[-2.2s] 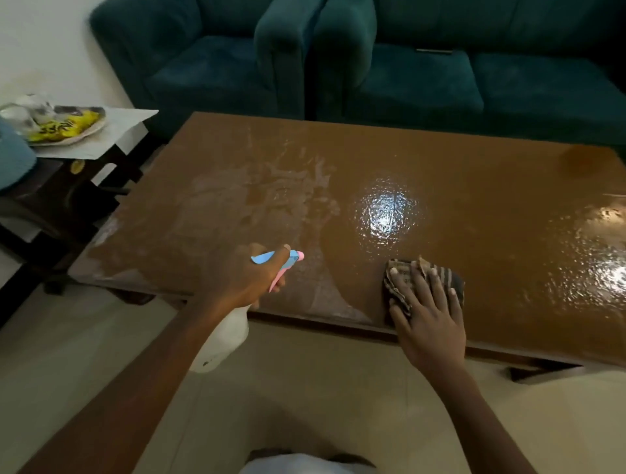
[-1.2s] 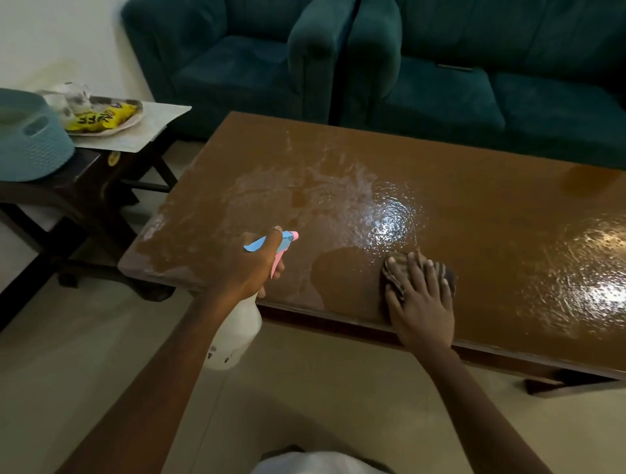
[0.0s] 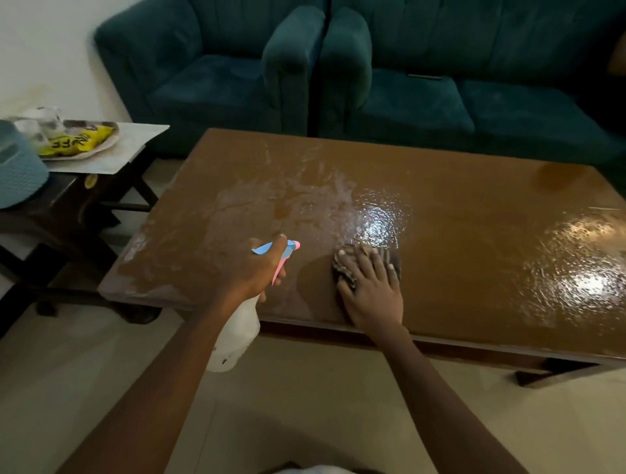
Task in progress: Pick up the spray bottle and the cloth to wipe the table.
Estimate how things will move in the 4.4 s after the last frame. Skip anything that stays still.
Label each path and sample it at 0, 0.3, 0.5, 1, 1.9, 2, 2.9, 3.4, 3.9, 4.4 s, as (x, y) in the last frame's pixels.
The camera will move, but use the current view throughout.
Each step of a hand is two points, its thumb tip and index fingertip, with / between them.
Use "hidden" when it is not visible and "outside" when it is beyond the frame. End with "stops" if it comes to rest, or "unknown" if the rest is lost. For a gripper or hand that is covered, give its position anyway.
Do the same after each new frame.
white spray bottle with blue and pink trigger: (244, 317) (234, 289) (237, 274) (241, 249) (239, 202) (239, 197) (238, 169) (229, 165) stops
dark checked cloth: (365, 267) (371, 258) (374, 255) (323, 209) (316, 193) (326, 192) (345, 163) (290, 155) (307, 139) (303, 155)
left hand: (281, 232)/(282, 258) (275, 212)/(274, 241) (285, 205)/(278, 235) (266, 170)/(270, 200) (261, 133)/(261, 158) (261, 128)/(262, 153) (258, 112)/(259, 135) (235, 102)/(245, 130) (232, 104)/(243, 132) (246, 106)/(251, 132)
right hand: (342, 279)/(343, 248) (348, 270)/(353, 242) (350, 266)/(358, 239) (300, 219)/(303, 201) (305, 209)/(296, 192) (312, 203)/(309, 188) (326, 167)/(330, 153) (278, 168)/(272, 154) (289, 147)/(290, 134) (286, 161)/(288, 149)

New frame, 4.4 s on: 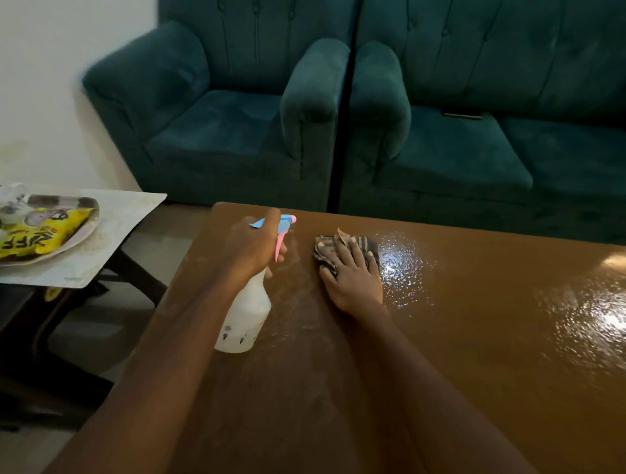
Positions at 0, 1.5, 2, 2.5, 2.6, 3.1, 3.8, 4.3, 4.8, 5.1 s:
white spray bottle with blue and pink trigger: (250, 294) (150, 287) (136, 274) (123, 295) (130, 294) (166, 318) (169, 401) (105, 425) (139, 413) (116, 420)
dark checked cloth: (345, 253) (301, 231) (253, 202) (222, 252) (265, 236) (326, 269) (359, 297) (286, 301) (360, 319) (325, 299)
left hand: (271, 206)/(277, 236) (169, 198)/(182, 223) (156, 192)/(165, 218) (138, 207)/(154, 233) (147, 208)/(163, 234) (209, 228)/(210, 254) (227, 291)/(222, 322) (171, 308)/(174, 335) (216, 307)/(206, 330) (175, 304)/(178, 330)
right hand: (322, 264)/(323, 241) (280, 241)/(282, 220) (230, 208)/(237, 194) (209, 276)/(204, 254) (242, 252)/(247, 232) (308, 286)/(306, 259) (334, 311)/(338, 279) (262, 319)/(262, 289) (336, 330)/(338, 298) (292, 310)/(302, 282)

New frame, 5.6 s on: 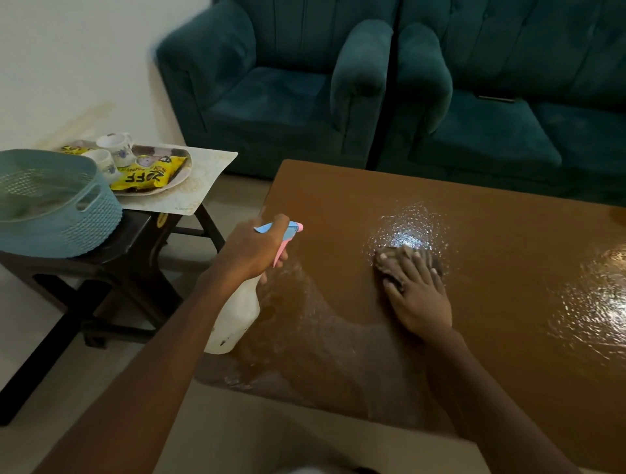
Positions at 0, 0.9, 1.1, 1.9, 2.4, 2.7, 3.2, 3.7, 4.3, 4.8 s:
white spray bottle with blue and pink trigger: (243, 299) (186, 288) (172, 289) (169, 296) (172, 351) (163, 372) (140, 375) (145, 366) (104, 390) (109, 391)
dark checked cloth: (407, 266) (326, 224) (293, 201) (282, 241) (321, 261) (323, 261) (320, 262) (320, 261) (235, 283) (274, 284)
left hand: (280, 212)/(281, 237) (222, 210)/(223, 240) (200, 206)/(207, 234) (206, 219)/(215, 247) (206, 258)/(210, 284) (201, 276)/(202, 303) (185, 279)/(189, 306) (187, 273)/(191, 300) (133, 283)/(151, 315) (131, 283)/(152, 310)
right hand: (385, 280)/(386, 254) (307, 235)/(305, 215) (274, 214)/(274, 197) (274, 264)/(264, 241) (303, 280)/(296, 253) (305, 278)/(298, 253) (301, 278)/(297, 253) (301, 278)/(299, 254) (213, 308)/(211, 282) (253, 304)/(249, 275)

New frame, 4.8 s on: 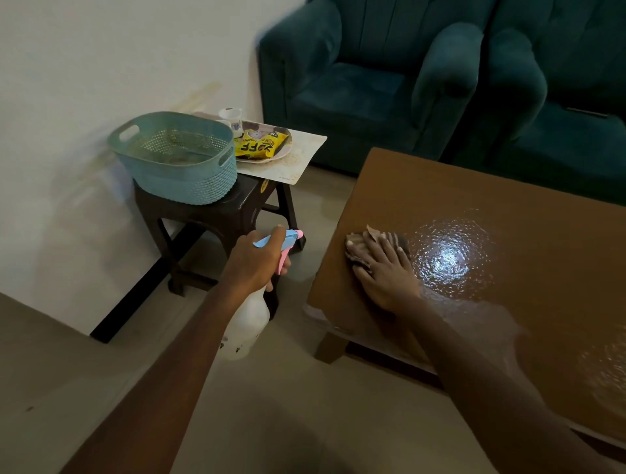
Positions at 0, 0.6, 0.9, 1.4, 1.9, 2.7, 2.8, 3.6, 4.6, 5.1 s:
white spray bottle with blue and pink trigger: (252, 307) (255, 305) (288, 304) (354, 324) (372, 324) (368, 288) (367, 284) (377, 260) (372, 256) (370, 254)
dark checked cloth: (376, 250) (387, 286) (388, 313) (543, 357) (597, 346) (519, 294) (481, 288) (471, 273) (428, 274) (445, 290)
left hand: (278, 224)/(285, 250) (280, 224)/(289, 246) (336, 228)/(335, 251) (435, 264)/(418, 281) (454, 267)/(435, 283) (421, 207)/(423, 235) (419, 206)/(423, 234) (408, 188)/(415, 219) (396, 214)/(388, 211) (392, 219)/(379, 216)
right hand: (356, 265)/(351, 240) (372, 302)/(362, 274) (370, 340)/(359, 306) (494, 370)/(493, 333) (525, 334)/(537, 307) (457, 291)/(464, 265) (422, 291)/(422, 263) (416, 280)/(418, 254) (410, 293)/(411, 265) (407, 299)/(408, 268)

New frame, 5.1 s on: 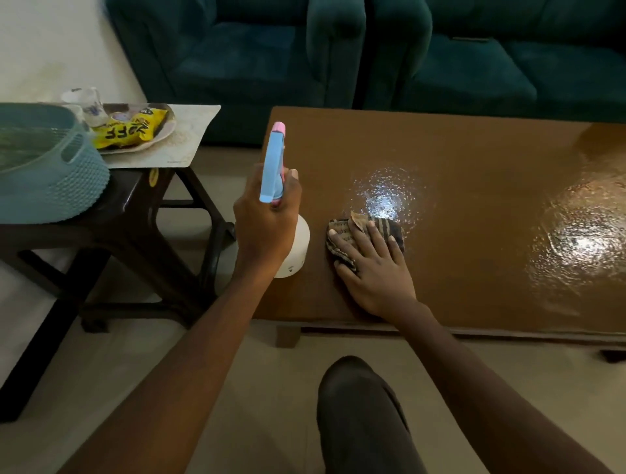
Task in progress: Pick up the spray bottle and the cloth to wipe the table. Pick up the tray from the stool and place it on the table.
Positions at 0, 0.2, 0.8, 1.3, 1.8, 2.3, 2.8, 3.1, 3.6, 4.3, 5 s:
white spray bottle with blue and pink trigger: (289, 223) (289, 221) (270, 235) stops
dark checked cloth: (364, 240) (363, 241) (358, 264) stops
tray with two cups and yellow packets: (100, 127) (100, 127) (100, 127) (100, 127) (100, 127) (100, 127) (100, 127) (100, 127) (92, 131) (101, 120) (123, 35)
left hand: (292, 174)/(281, 175) (291, 174)/(281, 179) (272, 230)/(239, 176) outside outside outside outside outside (35, 115)/(19, 117) (35, 98)/(13, 89) outside
right hand: (339, 261)/(334, 227) (338, 264)/(333, 230) (361, 198)/(354, 171) outside outside outside outside (58, 23)/(81, 31) (126, 102)/(146, 90) (140, 96)/(169, 89) outside/(214, 5)

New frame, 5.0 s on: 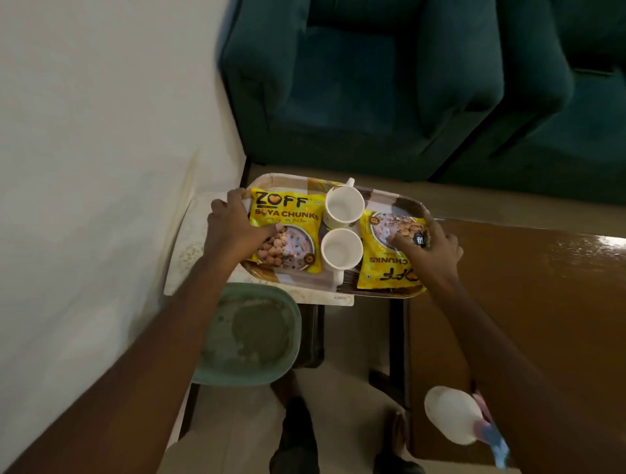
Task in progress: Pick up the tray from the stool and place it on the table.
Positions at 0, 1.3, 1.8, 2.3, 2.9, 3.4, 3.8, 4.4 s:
tray with two cups and yellow packets: (339, 237) outside outside outside outside (500, 305) (488, 305) (487, 302)
left hand: (283, 223)/(245, 190) outside outside outside (580, 335)/(537, 300) (440, 309)/(401, 275) (426, 301)/(393, 277) (374, 279)/(352, 261)
right hand: (395, 235)/(424, 211) outside outside outside outside (529, 302)/(542, 285) (515, 297)/(529, 280) (405, 252)/(400, 245)

